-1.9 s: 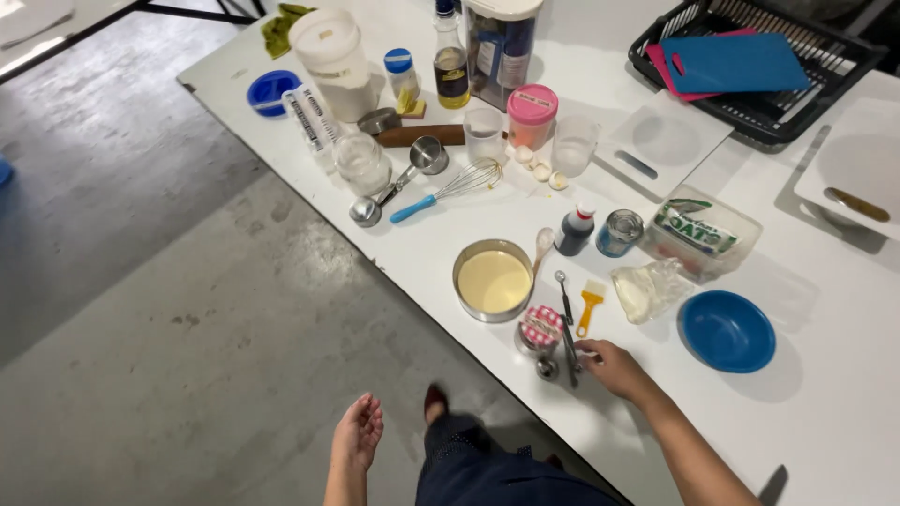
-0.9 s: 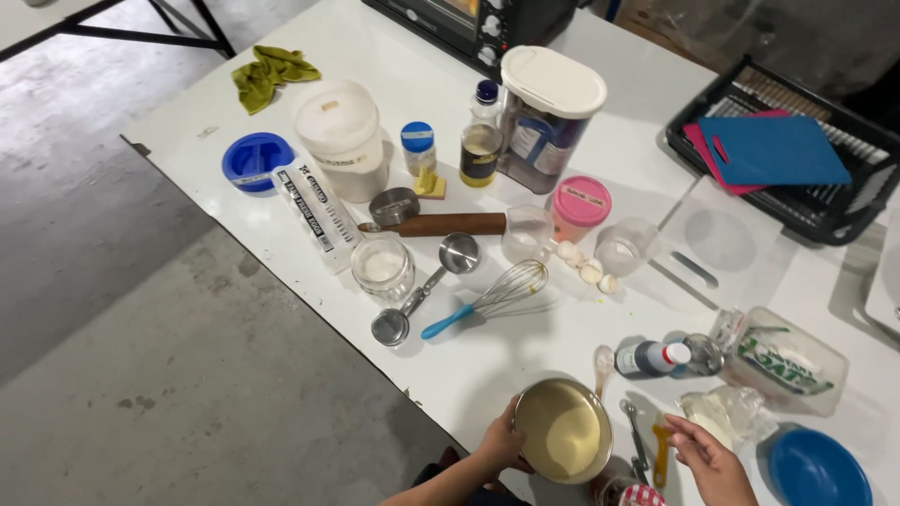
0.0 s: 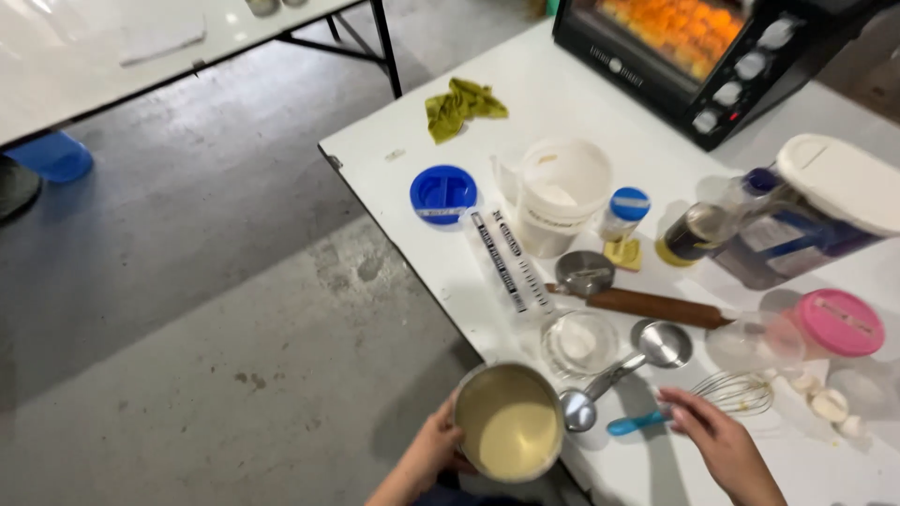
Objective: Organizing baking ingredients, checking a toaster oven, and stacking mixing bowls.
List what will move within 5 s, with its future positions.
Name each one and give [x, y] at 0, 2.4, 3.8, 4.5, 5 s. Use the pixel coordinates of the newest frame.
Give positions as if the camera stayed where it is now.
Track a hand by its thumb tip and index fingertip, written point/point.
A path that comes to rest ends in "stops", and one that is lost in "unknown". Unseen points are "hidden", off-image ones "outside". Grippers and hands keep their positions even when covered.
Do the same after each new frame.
round metal pan of batter: [508, 420] [435, 104] hidden hidden hidden
whisk with blue handle: [699, 403] [699, 403] outside outside outside
left hand: [465, 440]/[470, 390] [432, 179]/[436, 169] [680, 403]/[697, 402] outside outside
right hand: [681, 412]/[666, 392] [665, 419]/[683, 409] outside outside outside

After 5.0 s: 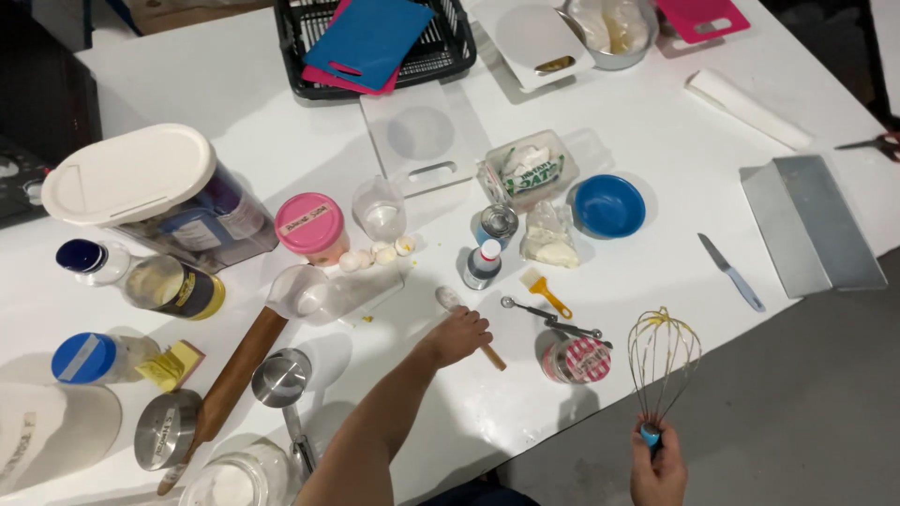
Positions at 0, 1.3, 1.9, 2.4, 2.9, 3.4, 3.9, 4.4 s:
whisk with blue handle: [660, 379] [771, 360] [770, 354] [731, 338] [707, 339] [689, 342] [691, 347] [655, 334]
clear plastic cup: [304, 292] [304, 292] [304, 292] [300, 288] [291, 316] stops
left hand: [475, 341]/[481, 340] [396, 283]/[381, 265] [410, 238]/[387, 209] [363, 291]/[346, 268] [372, 268]/[363, 253] [367, 270]/[353, 252] [369, 268]/[364, 257] [375, 281]/[366, 257]
right hand: [638, 433]/[647, 419] [714, 421]/[725, 410] [718, 414]/[729, 406] [694, 396]/[699, 390] [682, 394]/[682, 390] [665, 406]/[674, 402] [664, 407]/[672, 399] [638, 403]/[646, 387]

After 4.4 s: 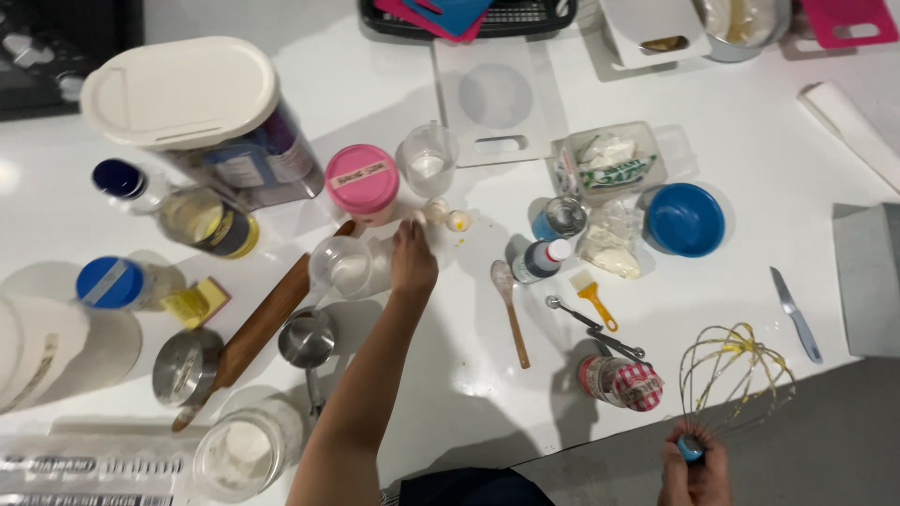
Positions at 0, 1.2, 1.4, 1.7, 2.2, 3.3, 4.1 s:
whisk with blue handle: [724, 389] [761, 347] [764, 322] [771, 302] [789, 387] [789, 387] hidden
glass jar with red checkered lid: [623, 382] [623, 382] [623, 382] [623, 382] [575, 452] [560, 287] [475, 123]
left hand: [420, 255]/[416, 228] [441, 348]/[450, 329] [466, 373]/[470, 349] [516, 430]/[506, 389] [551, 465]/[533, 413] [457, 454]/[427, 426] [411, 454]/[378, 450]
right hand: [676, 446]/[686, 432] [714, 383]/[733, 365] [716, 367]/[733, 340] [724, 363]/[744, 334] [591, 482]/[604, 432] [562, 303]/[575, 246] [474, 131]/[481, 84]

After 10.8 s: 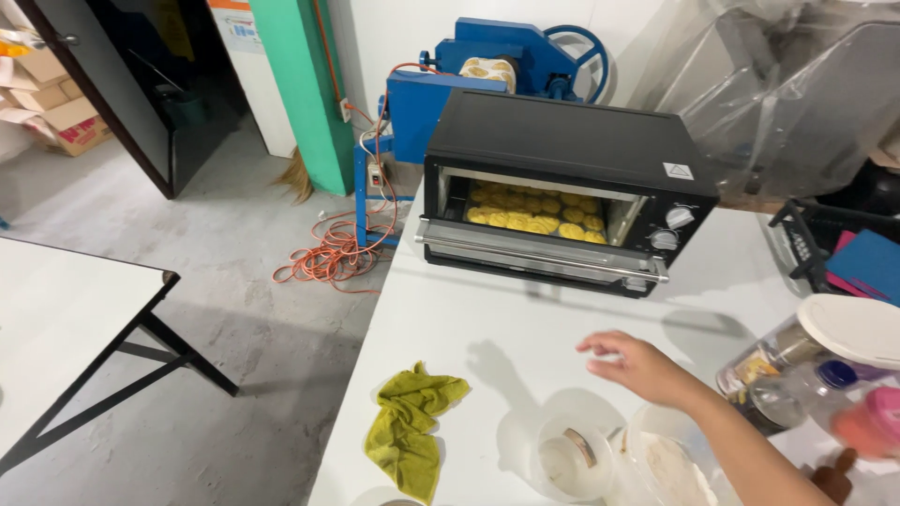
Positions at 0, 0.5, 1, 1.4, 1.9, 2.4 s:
right hand: [592, 365]/[581, 348] [800, 504]/[781, 461] outside outside outside outside

